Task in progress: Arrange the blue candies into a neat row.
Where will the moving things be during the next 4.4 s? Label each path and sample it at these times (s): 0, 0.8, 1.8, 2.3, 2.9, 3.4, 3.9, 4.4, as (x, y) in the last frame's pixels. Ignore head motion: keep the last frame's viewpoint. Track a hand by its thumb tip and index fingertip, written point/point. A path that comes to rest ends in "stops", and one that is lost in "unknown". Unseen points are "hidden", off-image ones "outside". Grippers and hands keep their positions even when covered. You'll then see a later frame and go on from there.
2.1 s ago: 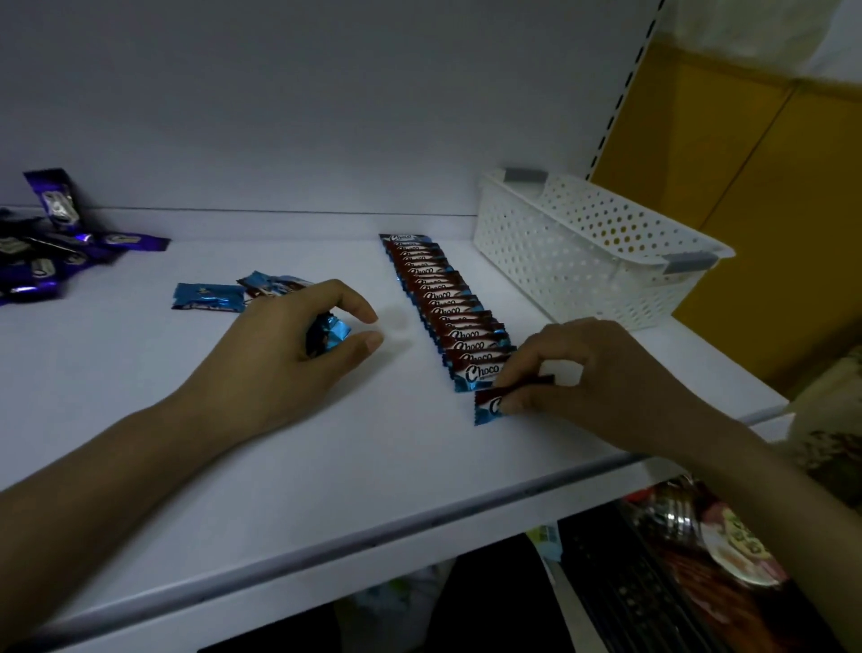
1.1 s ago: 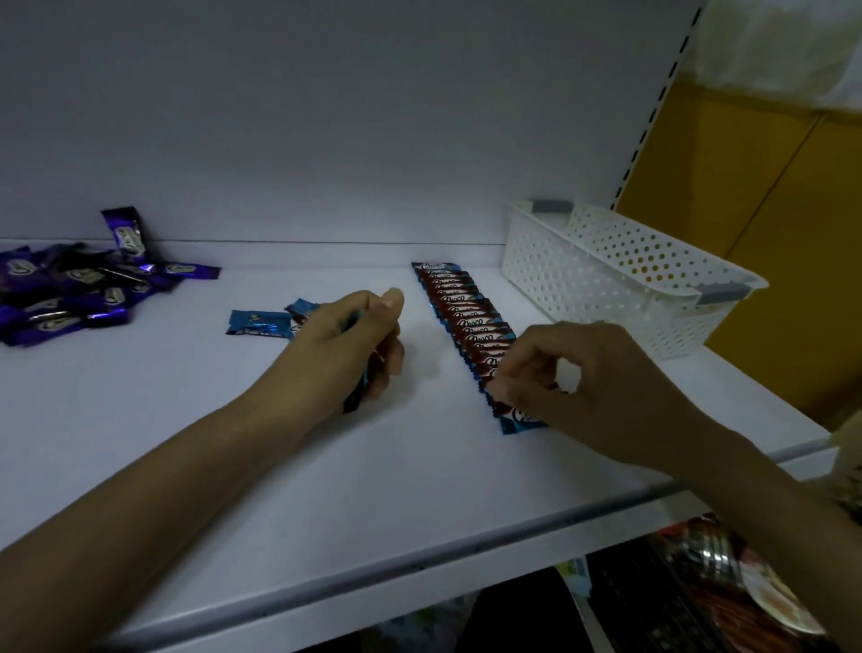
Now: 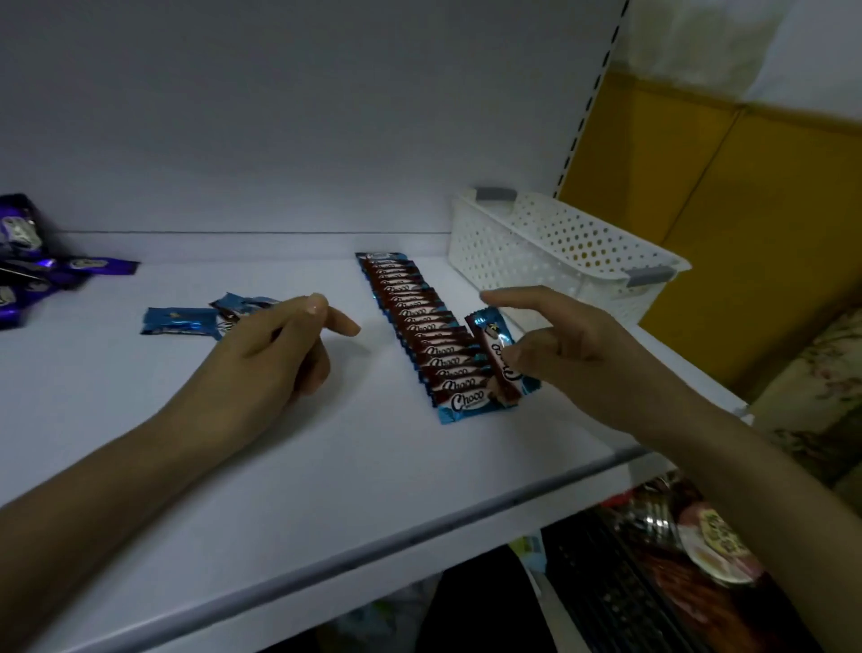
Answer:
blue Choco candy: (501, 350) (492, 449) (479, 416) (479, 413) stops
blue Choco candy: hidden hidden hidden (291, 393) (273, 351) (429, 281) (495, 429) (485, 428)
left hand: (313, 287)/(358, 327) (326, 301)/(367, 338) (322, 290)/(369, 304) (311, 274)/(362, 282) (230, 239)/(346, 247) (346, 334)/(351, 257) (342, 326)/(352, 266) (334, 321)/(348, 269)
right hand: (503, 347)/(480, 312) (482, 470)/(480, 449) (470, 397)/(473, 386) (464, 416)/(467, 389) (272, 381)/(287, 383) (420, 276)/(416, 257) (476, 423)/(470, 408) (476, 417)/(474, 391)

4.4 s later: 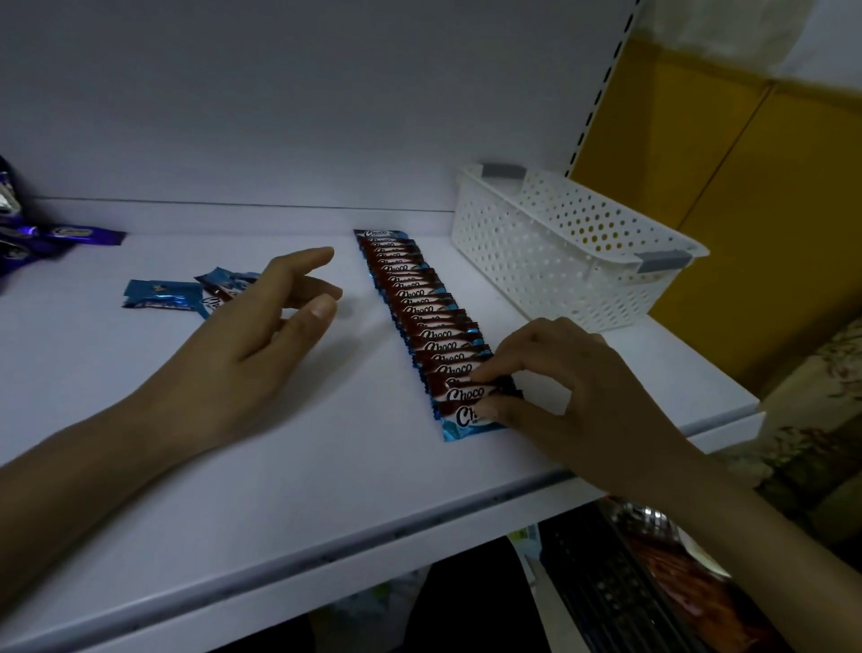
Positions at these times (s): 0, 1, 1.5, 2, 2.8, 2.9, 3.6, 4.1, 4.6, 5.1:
blue Choco candy: hidden hidden hidden hidden hidden hidden hidden (252, 286) (316, 257) (378, 299)
bunch of blue candies: (194, 291) (262, 295) (242, 306) (233, 319) (203, 328) (214, 322) (220, 257) (216, 258) (242, 265) (293, 289)
left hand: (318, 299)/(337, 243) (295, 301)/(257, 244) (278, 331)/(191, 235) (252, 346)/(212, 256) (108, 211)/(116, 198) (117, 217)/(124, 201) (144, 187)/(237, 237) (209, 206)/(250, 233) (244, 247)/(251, 238) (300, 296)/(303, 283)
right hand: (469, 406)/(469, 378) (415, 322)/(408, 308) (241, 272)/(241, 290) (150, 267)/(186, 300) (149, 333)/(173, 311) (163, 325)/(180, 303) (138, 254)/(182, 226) (205, 286)/(204, 224) (281, 217)/(293, 228) (385, 281)/(378, 270)

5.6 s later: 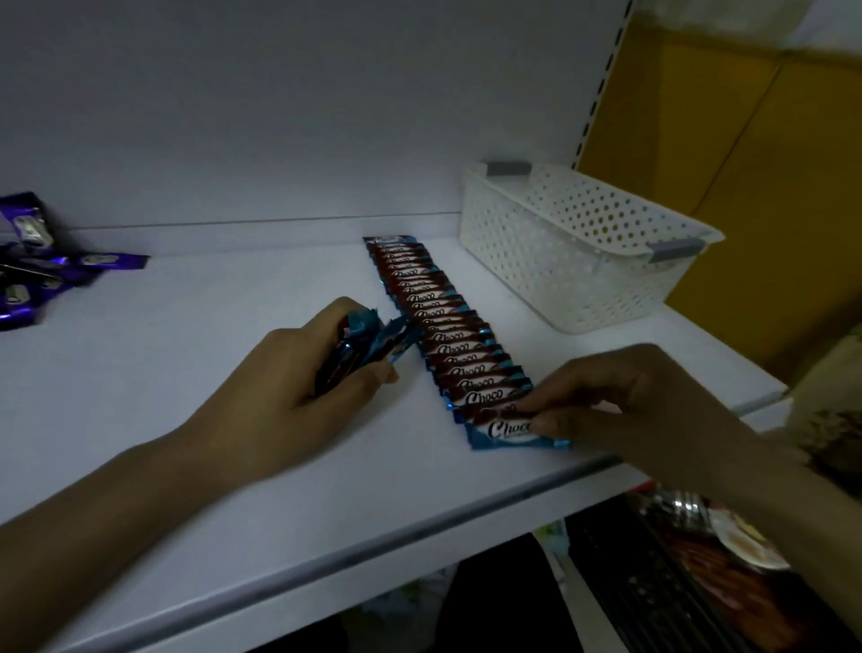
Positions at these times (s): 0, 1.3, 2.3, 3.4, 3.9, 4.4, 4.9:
bunch of blue candies: (364, 346) (319, 318) (194, 253) (210, 249) (206, 257) (185, 250) (232, 268)
blue Choco candy: hidden (360, 324) (317, 307) (320, 235) stops
blue Choco candy: hidden hidden hidden hidden (241, 241) (256, 253) (331, 197)
left hand: (386, 356)/(384, 347) (350, 323)/(366, 317) (221, 243)/(228, 244) (242, 248)/(248, 247) (249, 246)/(257, 256) (224, 230)/(240, 253) (257, 256)/(236, 249)
right hand: (541, 431)/(519, 412) (440, 335)/(432, 311) (344, 293)/(317, 308) (270, 268)/(312, 261) (227, 197)/(232, 227) (289, 254)/(282, 241) (337, 196)/(334, 188)

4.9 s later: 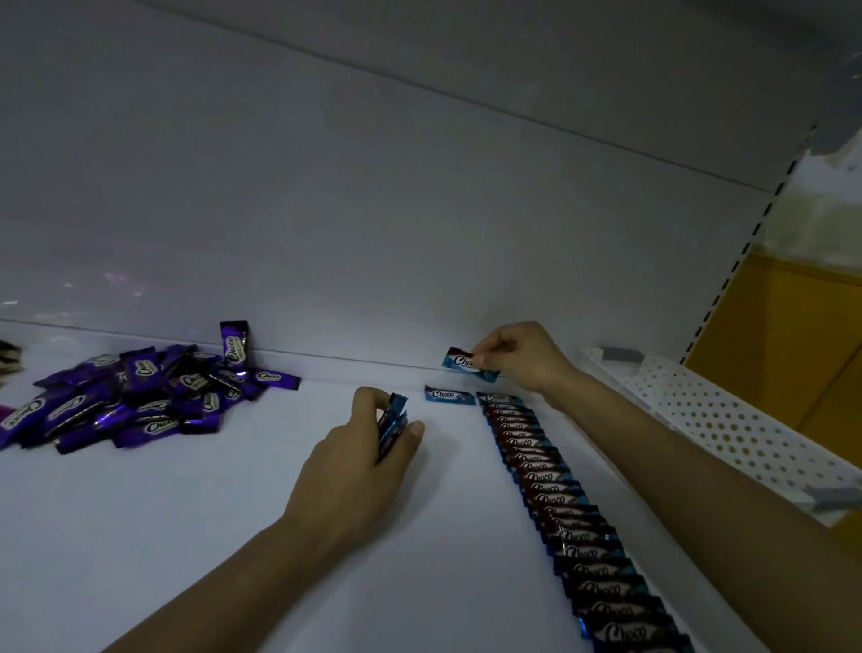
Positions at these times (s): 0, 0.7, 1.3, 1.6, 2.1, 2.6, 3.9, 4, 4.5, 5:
bunch of blue candies: (391, 423) (388, 414) (373, 407) (363, 400) (365, 400) (381, 406) (376, 403) (378, 406) hidden hidden
blue Choco candy: (470, 364) (454, 398) stops
blue Choco candy: hidden (399, 414) (400, 399) (407, 387) (448, 403) (455, 405) hidden hidden (452, 406) (452, 406)
blue Choco candy: hidden hidden hidden hidden hidden hidden (407, 395) (416, 399) (462, 403) (458, 415)
left hand: (415, 417)/(396, 405) (414, 418)/(396, 416) (395, 413)/(393, 405) (400, 398)/(398, 404) (381, 396)/(384, 415) (396, 405)/(399, 400) (400, 405)/(399, 403) (402, 406)/(400, 408) (390, 396)/(394, 415) (383, 389)/(391, 409)
right hand: (472, 361)/(472, 355) (462, 389)/(455, 389) (451, 366)/(446, 374) (403, 397)/(399, 397) (452, 395)/(446, 394) (467, 395)/(460, 396) (416, 400)/(414, 403) (419, 409)/(419, 401) (468, 399)/(458, 393) (453, 407)/(448, 402)

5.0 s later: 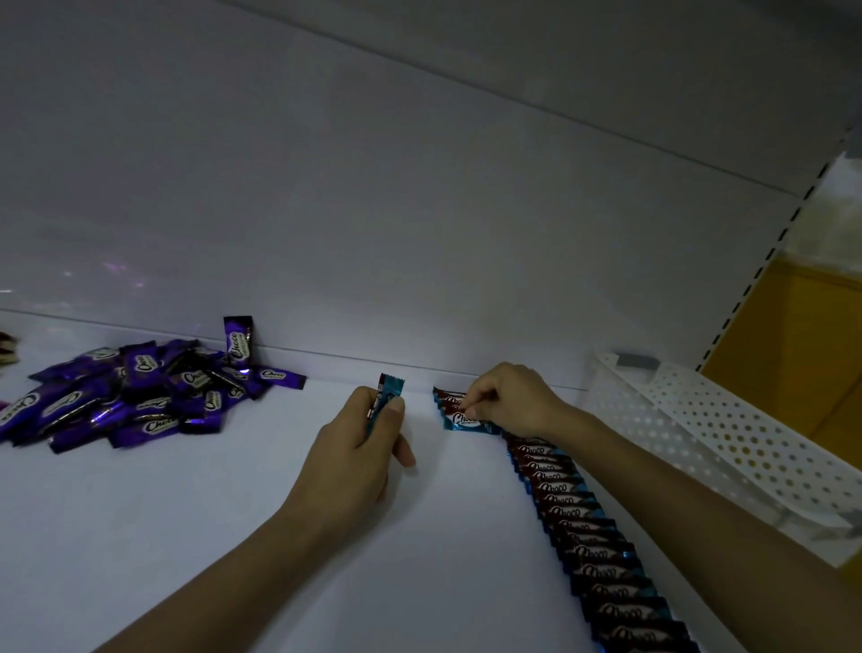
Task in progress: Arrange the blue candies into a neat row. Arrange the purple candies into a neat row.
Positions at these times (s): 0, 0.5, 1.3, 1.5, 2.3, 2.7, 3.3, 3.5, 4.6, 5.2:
blue Choco candy: (384, 403) (394, 399) (415, 389) (429, 393) (472, 427) stops
left hand: (394, 393)/(401, 413) (394, 406)/(414, 411) (391, 379)/(406, 387) (385, 389)/(422, 391) (390, 395)/(398, 393) (388, 394)/(397, 393) (391, 400)/(398, 402) (389, 399)/(398, 401) (329, 422)/(328, 335) (196, 580)/(209, 450)
right hand: (463, 411)/(457, 406) (432, 363)/(438, 385) (434, 386)/(420, 393) (438, 384)/(434, 352) (462, 423)/(455, 406) (459, 419)/(450, 405) (480, 430)/(476, 415) (496, 405)/(475, 396) (371, 420)/(366, 366) (223, 460)/(243, 434)

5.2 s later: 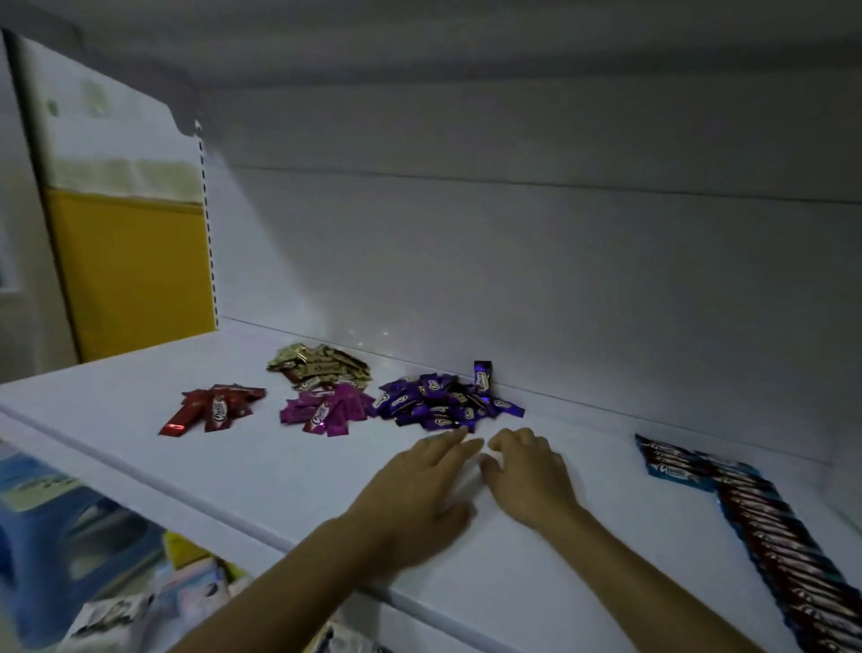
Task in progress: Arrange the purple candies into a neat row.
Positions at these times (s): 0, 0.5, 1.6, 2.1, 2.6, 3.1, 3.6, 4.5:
bunch of purple candies: (455, 403) (455, 403) (455, 402) (457, 407) (462, 377) (510, 377) (510, 401) (513, 404)
purple Choco candy: hidden hidden hidden hidden (484, 381) (557, 359) (586, 438) (584, 438)
left hand: (478, 499)/(484, 429) (477, 426)/(471, 375) (483, 429)/(473, 385) (484, 418)/(485, 389) (476, 359)/(475, 366) (527, 349)/(533, 361) (522, 360)/(536, 374) (526, 362)/(539, 379)
right hand: (479, 448)/(488, 437) (482, 395)/(488, 380) (486, 410)/(482, 392) (489, 410)/(483, 401) (496, 388)/(496, 386) (559, 355)/(550, 356) (618, 421)/(607, 409) (610, 420)/(608, 410)

